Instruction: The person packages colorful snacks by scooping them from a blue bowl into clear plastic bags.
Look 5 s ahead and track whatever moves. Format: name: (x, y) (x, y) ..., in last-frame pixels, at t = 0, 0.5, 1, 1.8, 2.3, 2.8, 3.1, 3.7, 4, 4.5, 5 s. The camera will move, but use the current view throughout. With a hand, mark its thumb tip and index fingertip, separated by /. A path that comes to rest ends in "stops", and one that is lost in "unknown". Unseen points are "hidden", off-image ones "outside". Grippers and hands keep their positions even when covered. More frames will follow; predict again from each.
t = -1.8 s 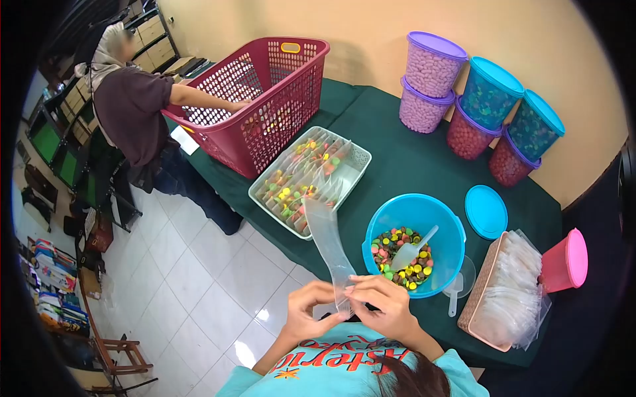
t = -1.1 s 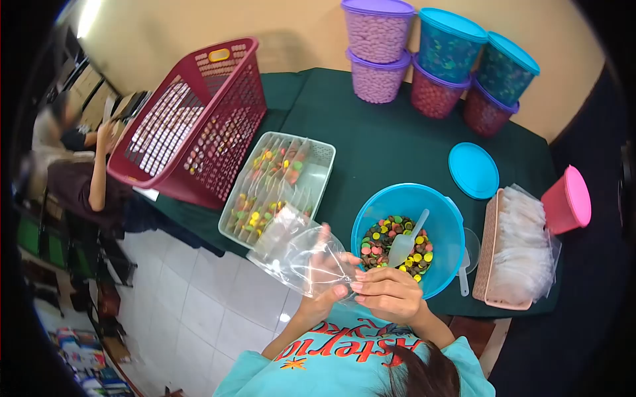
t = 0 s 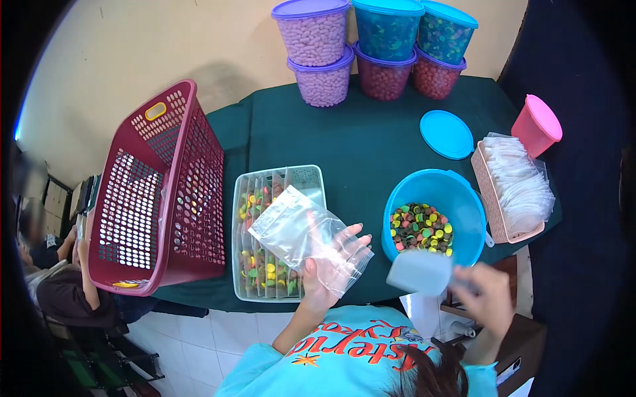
clear plastic zip bag: (310, 241) (330, 255) (348, 249) (361, 262) (404, 255) (415, 245) (416, 240) (425, 246) (426, 256) (427, 248) (431, 240)
large translucent plastic scoop: (429, 275) (384, 287) (381, 262) (357, 253) (405, 257) (415, 250) (410, 245) (423, 249) (427, 257) (424, 252) (430, 244)
left hand: (301, 258)/(315, 213) (346, 283)/(357, 222) (391, 282)/(388, 223) (391, 293)/(378, 224) (351, 250)/(353, 248) (371, 252)/(369, 215) (380, 245)/(361, 198) (384, 271)/(334, 223) (373, 255)/(359, 236) (376, 252)/(372, 259) (388, 278)/(375, 237)
right hand: (456, 288)/(458, 274) (409, 309)/(416, 294) (421, 317)/(411, 290) (422, 277)/(425, 275) (467, 244)/(460, 238) (472, 247)/(469, 240) (463, 251)/(462, 243) (470, 234)/(467, 231) (475, 226)/(473, 224) (475, 226)/(473, 223) (483, 221)/(481, 220)

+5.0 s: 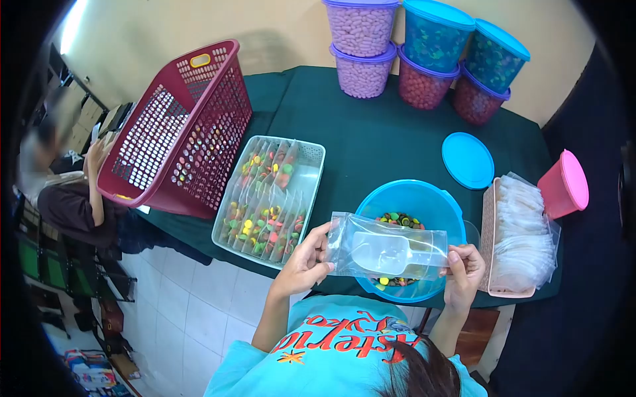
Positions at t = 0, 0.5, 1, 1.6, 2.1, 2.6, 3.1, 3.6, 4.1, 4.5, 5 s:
clear plastic zip bag: (388, 248) (386, 248) (394, 252) (396, 267) (388, 261) (359, 245) (325, 205) (348, 241) (351, 245) (348, 256) (346, 263)
large translucent plastic scoop: (389, 254) (383, 253) (384, 253) (390, 269) (398, 263) (405, 237) (425, 205) (413, 235) (399, 236) (396, 239) (385, 260)
left hand: (332, 268)/(335, 224) (339, 244)/(340, 211) (354, 253)/(358, 208) (392, 314)/(401, 241) (402, 293)/(397, 234) (370, 267)/(363, 223) (324, 240)/(334, 190) (341, 275)/(358, 221) (354, 279)/(355, 223) (353, 289)/(350, 237) (354, 293)/(347, 242)
right hand: (453, 252)/(451, 251) (440, 268)/(441, 266) (436, 276)/(438, 274) (436, 267)/(435, 265) (422, 260)/(422, 257) (470, 234)/(473, 231) (433, 214)/(436, 211) (418, 241)/(422, 239) (404, 243)/(407, 233) (402, 252)/(405, 238) (395, 269)/(390, 260)

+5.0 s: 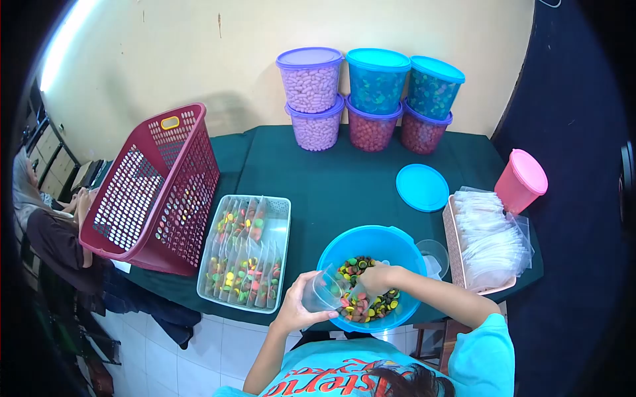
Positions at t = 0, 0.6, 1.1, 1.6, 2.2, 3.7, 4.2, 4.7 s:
clear plastic zip bag: (324, 292) (311, 301) (389, 277) (363, 270) (343, 262) (323, 235) (330, 242) (344, 253)
large translucent plastic scoop: (360, 288) (373, 279) (406, 227) (403, 220) (369, 272) (360, 288) (387, 236) (363, 237)
left hand: (337, 316)/(321, 274) (330, 332)/(304, 282) (410, 296)/(376, 254) (388, 285)/(351, 253) (359, 287)/(343, 242) (335, 262)/(321, 220) (349, 267)/(326, 225) (358, 278)/(342, 233)
right hand: (371, 293)/(365, 287) (390, 263)/(388, 264) (438, 213)/(441, 206) (430, 217)/(430, 202) (361, 277)/(362, 271) (362, 269)/(364, 268) (396, 211)/(399, 215) (378, 218)/(386, 214)

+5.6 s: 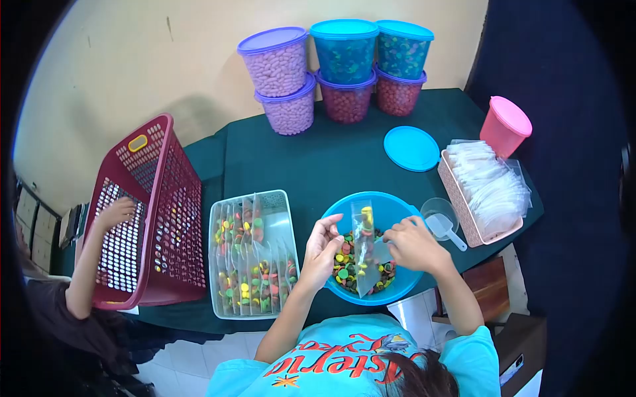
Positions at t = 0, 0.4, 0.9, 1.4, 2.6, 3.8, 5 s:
clear plastic zip bag: (365, 246) (365, 246) (368, 261) (465, 220) (451, 256) (428, 248) outside
left hand: (343, 239)/(341, 217) (333, 250)/(331, 230) (343, 268)/(336, 248) (370, 278)/(355, 262) (431, 271)/(404, 244) (411, 263)/(407, 261) (322, 346)/(325, 347)
right hand: (392, 246)/(391, 240) (369, 243)/(388, 236) (361, 253)/(359, 241) (446, 197)/(429, 181) (431, 247)/(417, 224) (413, 228)/(401, 221) (331, 338)/(329, 337)

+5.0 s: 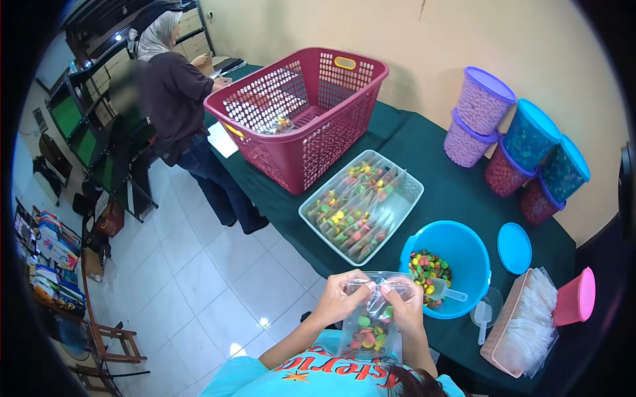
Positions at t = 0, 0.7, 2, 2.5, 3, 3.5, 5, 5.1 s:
clear plastic zip bag: (374, 316) (298, 298) (343, 234) (331, 229) (407, 185) (390, 191) (398, 192) (398, 192)
left hand: (373, 285)/(371, 289) (295, 265)/(303, 270) (342, 201)/(339, 206) (334, 204)/(337, 204) (318, 182)/(330, 175) (310, 191)/(323, 185) outside outside
right hand: (385, 286)/(382, 286) (303, 270)/(303, 263) (369, 214)/(366, 220) (345, 226)/(345, 228) (401, 192)/(396, 187) (381, 202)/(378, 197) outside/(348, 394) outside

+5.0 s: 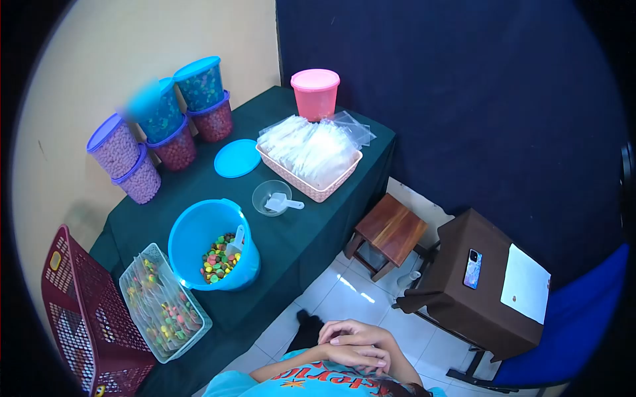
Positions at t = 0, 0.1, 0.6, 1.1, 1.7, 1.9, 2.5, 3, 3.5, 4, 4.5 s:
clear plastic zip bag: hidden hidden hidden hidden (331, 133) (316, 142) (267, 204) (227, 259) (187, 246) (172, 258) (168, 243)
left hand: (383, 364)/(382, 373) (387, 349)/(387, 355) (334, 167)/(331, 160) (337, 157)/(334, 152) (330, 142)/(328, 139) (307, 146)/(299, 142) (306, 215)/(291, 215) (269, 270)/(255, 269) (216, 274)/(207, 273) (161, 272)/(140, 276) (147, 269)/(150, 263)
right hand: (332, 343)/(323, 345) (351, 330)/(343, 329) (409, 235)/(406, 231) (377, 193)/(374, 194) (348, 139)/(342, 138) (329, 146)/(327, 145) (303, 214)/(303, 202) (267, 263)/(263, 249) (208, 255)/(213, 243) (208, 248)/(205, 251) (193, 225)/(188, 223)

